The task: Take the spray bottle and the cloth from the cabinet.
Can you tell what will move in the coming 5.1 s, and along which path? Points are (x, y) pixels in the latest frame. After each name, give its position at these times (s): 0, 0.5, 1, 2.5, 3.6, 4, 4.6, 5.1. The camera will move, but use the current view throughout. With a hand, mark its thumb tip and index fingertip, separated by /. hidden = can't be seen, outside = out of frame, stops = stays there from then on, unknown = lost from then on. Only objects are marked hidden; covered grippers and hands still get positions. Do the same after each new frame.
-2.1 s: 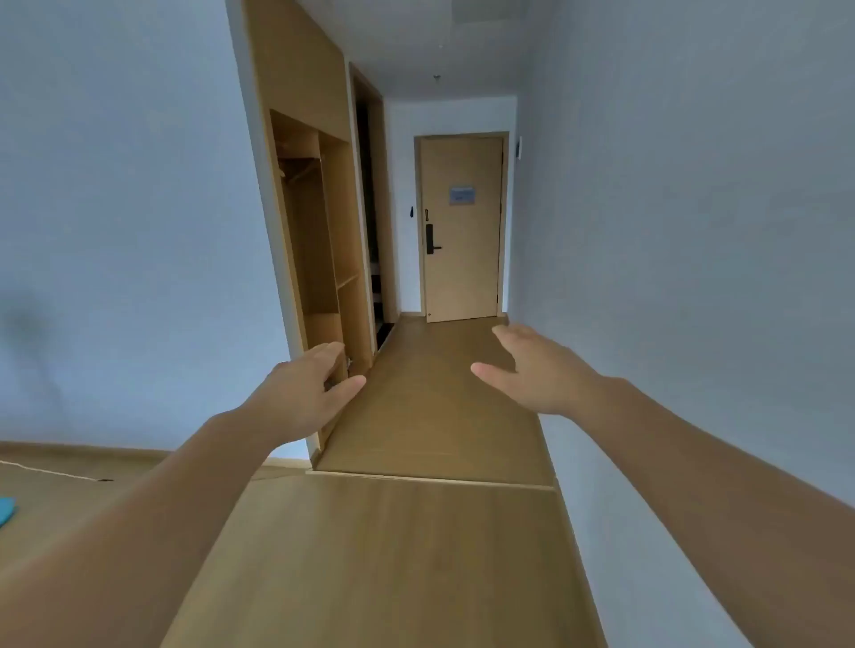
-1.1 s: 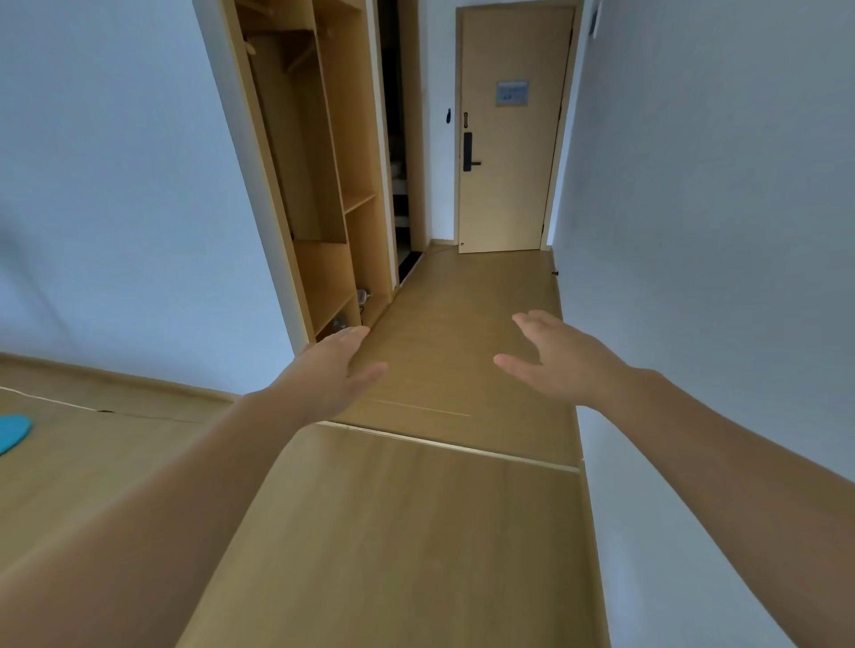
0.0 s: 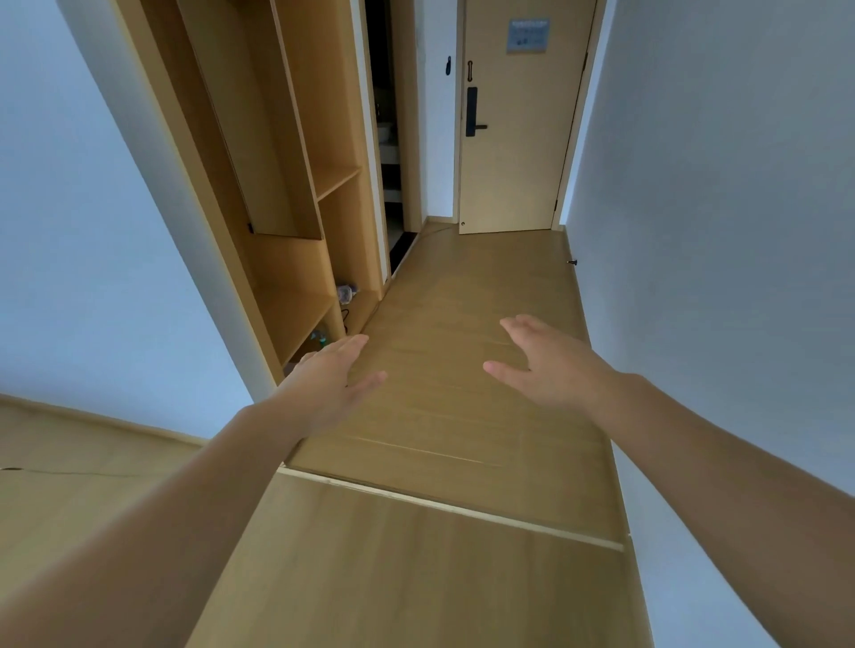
left hand: (384, 373)/(367, 334) (428, 287)/(405, 270) (399, 260)/(383, 258) (325, 241)/(306, 243) (303, 275)/(289, 279) (319, 315)/(308, 317) (321, 351)/(311, 352) (321, 354)/(310, 353)
right hand: (485, 361)/(503, 312) (497, 268)/(499, 242) (444, 241)/(443, 223) (334, 215)/(320, 211) (308, 260)/(296, 261) (327, 304)/(317, 303) (332, 341)/(323, 338) (327, 339)/(317, 333)

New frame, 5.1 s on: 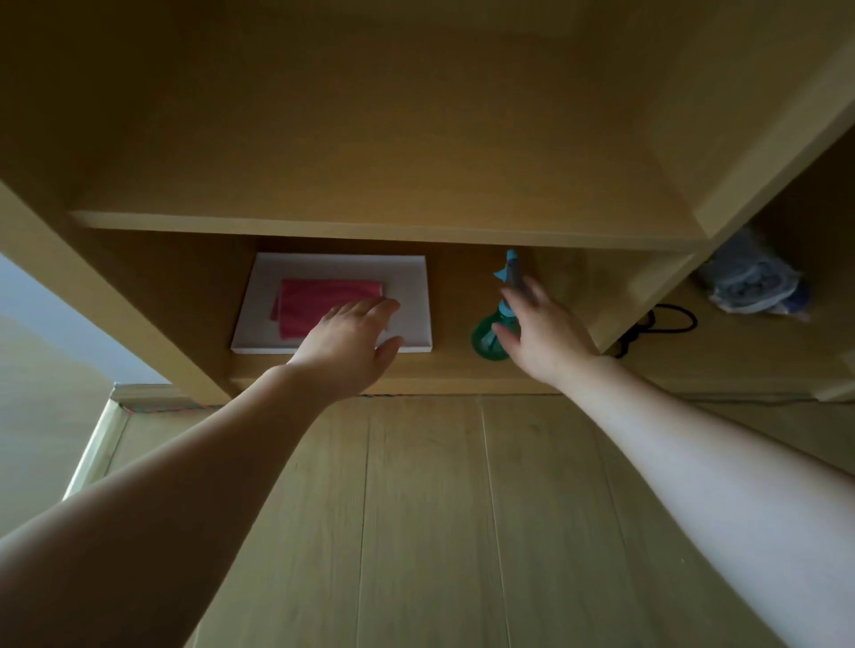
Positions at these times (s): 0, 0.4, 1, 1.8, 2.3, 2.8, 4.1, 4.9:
green spray bottle: (500, 318) (498, 314) (468, 358) (331, 395) (246, 409) (228, 404) (303, 408) hidden
pink cloth: (325, 305) (325, 305) (325, 305) (325, 305) (325, 305) (321, 307) (314, 350) hidden
left hand: (397, 337)/(392, 297) (394, 340)/(391, 303) (414, 337)/(410, 286) (323, 366)/(316, 361) (253, 372)/(242, 367) (244, 375)/(233, 367) (315, 387)/(326, 353) unknown
right hand: (493, 321)/(502, 279) (502, 291)/(525, 258) (478, 334)/(467, 305) (353, 364)/(335, 346) (332, 335)/(330, 322) (345, 332)/(344, 307) (345, 337)/(321, 323) unknown

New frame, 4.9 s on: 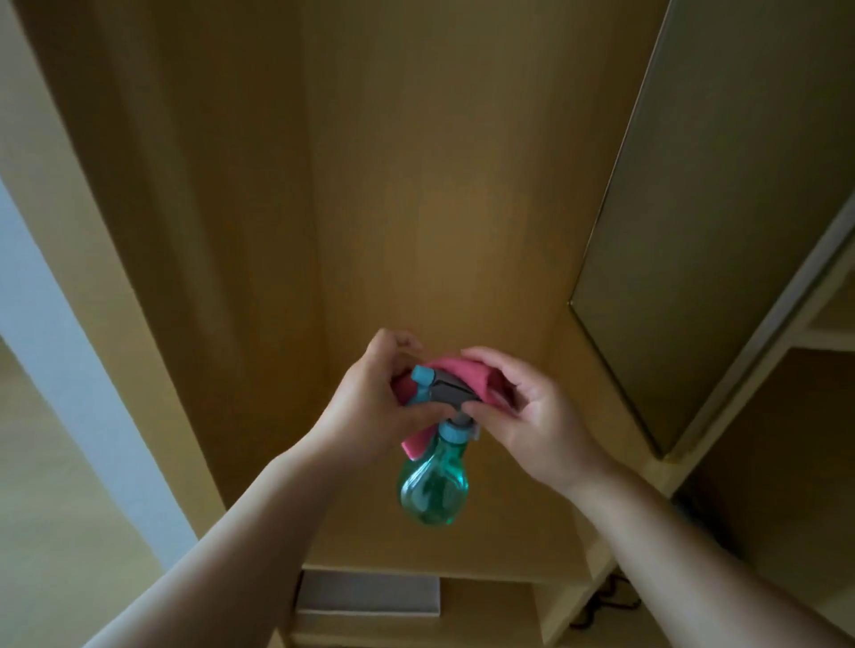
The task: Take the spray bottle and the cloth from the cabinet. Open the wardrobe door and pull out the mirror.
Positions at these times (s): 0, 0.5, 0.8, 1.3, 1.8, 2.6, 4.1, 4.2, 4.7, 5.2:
green spray bottle: (441, 457) outside outside outside hidden hidden hidden hidden hidden hidden
pink cloth: (454, 382) outside outside outside hidden hidden hidden hidden hidden hidden
tall framed mirror: (715, 214) (715, 214) (715, 214) outside outside hidden hidden hidden hidden hidden
left hand: (448, 420)/(428, 362) outside outside outside unknown
right hand: (464, 410)/(462, 355) outside unknown

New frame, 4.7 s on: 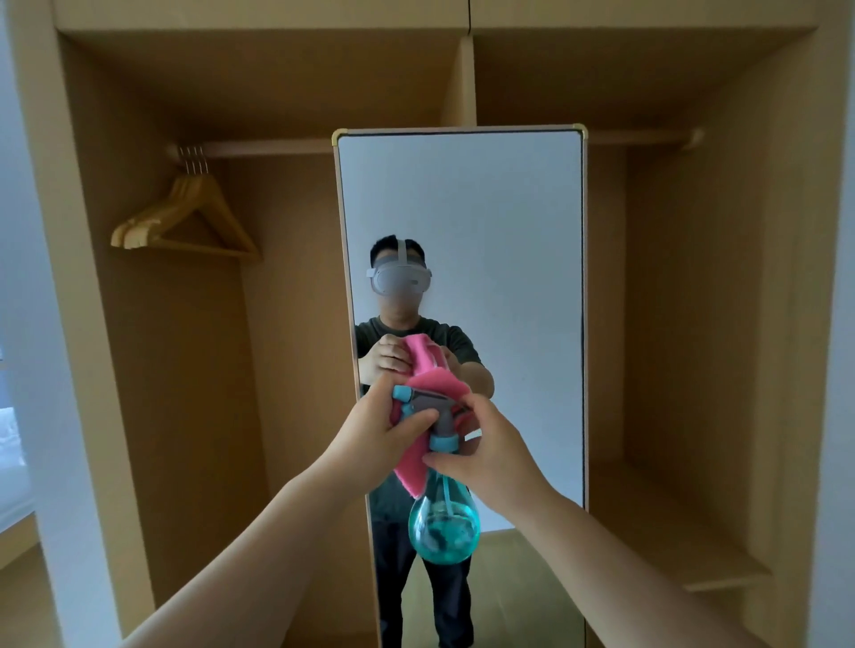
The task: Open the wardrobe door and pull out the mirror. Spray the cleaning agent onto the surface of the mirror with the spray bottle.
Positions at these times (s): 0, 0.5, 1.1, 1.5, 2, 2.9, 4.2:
green spray bottle: (444, 484) (460, 457) (463, 466) (508, 401) (571, 328) (616, 345) (609, 461)
pink cloth: (421, 430) (382, 443) (406, 478) (375, 439) (376, 408) (379, 419) (377, 464)
left hand: (433, 410)/(420, 394) (409, 419)/(393, 390) (455, 447)/(451, 442) (399, 417)/(402, 401) (399, 368)/(396, 376) (398, 378)/(400, 379) (400, 426)/(402, 426)
right hand: (420, 457)/(440, 404) (435, 414)/(464, 382) (434, 404)/(445, 414) (479, 345)/(480, 341) (543, 275)/(545, 259) (586, 283)/(588, 283) (568, 406)/(567, 395)

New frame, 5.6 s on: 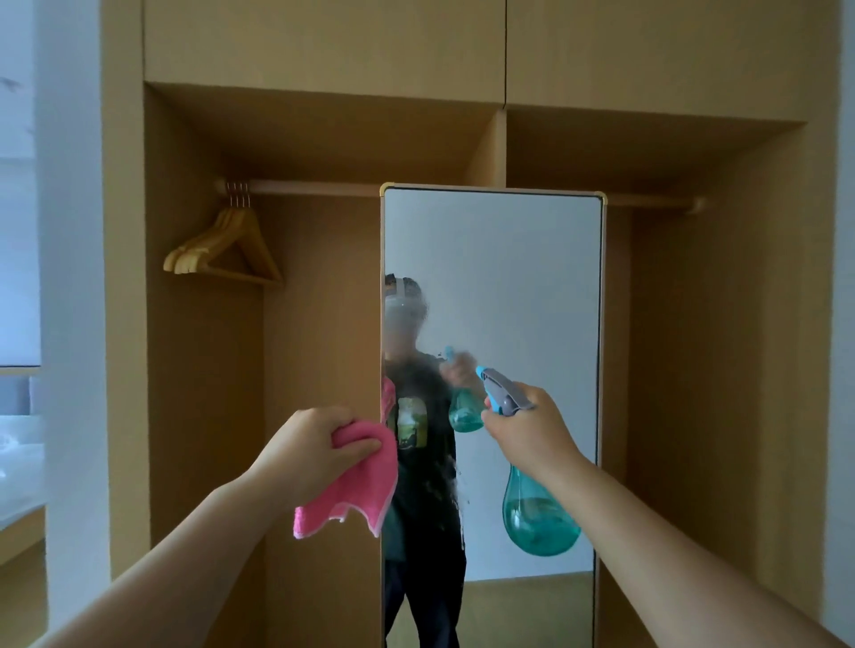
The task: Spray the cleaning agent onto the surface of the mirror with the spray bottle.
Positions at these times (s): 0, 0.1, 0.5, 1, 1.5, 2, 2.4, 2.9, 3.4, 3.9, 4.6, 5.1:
green spray bottle: (534, 478) (527, 470) (511, 392) (509, 409) (496, 497) (508, 605) (570, 642) outside outside outside outside outside
pink cloth: (354, 481) (351, 480) (339, 480) (340, 480) (344, 520) (340, 587) (358, 606) (376, 627) outside outside outside outside
left hand: (377, 437)/(368, 443) (373, 436)/(364, 443) (360, 436)/(348, 443) (362, 437)/(353, 441) (365, 477)/(354, 486) (364, 542)/(354, 551) (386, 560)/(380, 561) (399, 579)/(395, 581) (375, 619)/(370, 620) (370, 636)/(361, 639) (424, 647)/outside outside
right hand: (491, 415)/(501, 421) (487, 407)/(498, 413) (480, 335)/(490, 335) (477, 348)/(485, 349) (462, 435)/(463, 430) (472, 526)/(487, 540) (526, 559)/(530, 541) (570, 588)/(575, 574) (512, 641)/(509, 626) (470, 647)/outside outside outside

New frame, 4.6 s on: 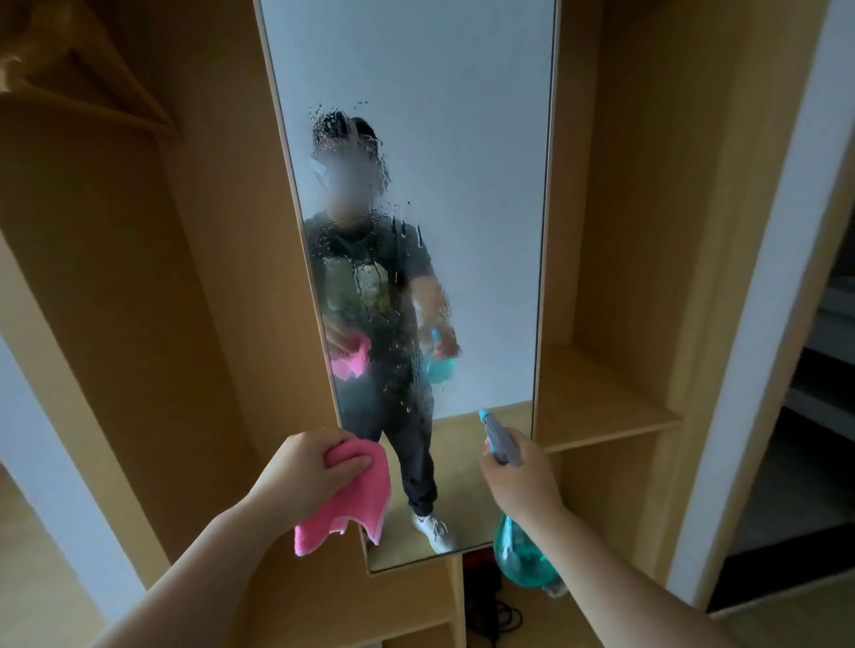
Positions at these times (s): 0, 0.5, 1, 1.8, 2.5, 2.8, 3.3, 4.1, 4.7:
green spray bottle: (521, 518) (558, 534) (578, 568) (532, 577) (485, 577) (473, 594) (474, 639) outside outside
pink cloth: (350, 496) (370, 511) (390, 542) (353, 559) (322, 566) (311, 576) (310, 599) (340, 646) (396, 626)
left hand: (368, 457)/(363, 462) (387, 473)/(389, 471) (402, 504)/(407, 501) (366, 516)/(367, 511) (335, 522)/(332, 513) (324, 532)/(322, 522) (322, 555)/(327, 546) (348, 617)/(351, 613) (400, 606)/(413, 590)
right hand: (485, 455)/(482, 450) (529, 477)/(525, 452) (541, 497)/(538, 494) (494, 526)/(489, 526) (444, 526)/(430, 520) (429, 539)/(414, 533) (426, 589)/(424, 583) (440, 615)/(433, 614) (498, 607)/(485, 592)

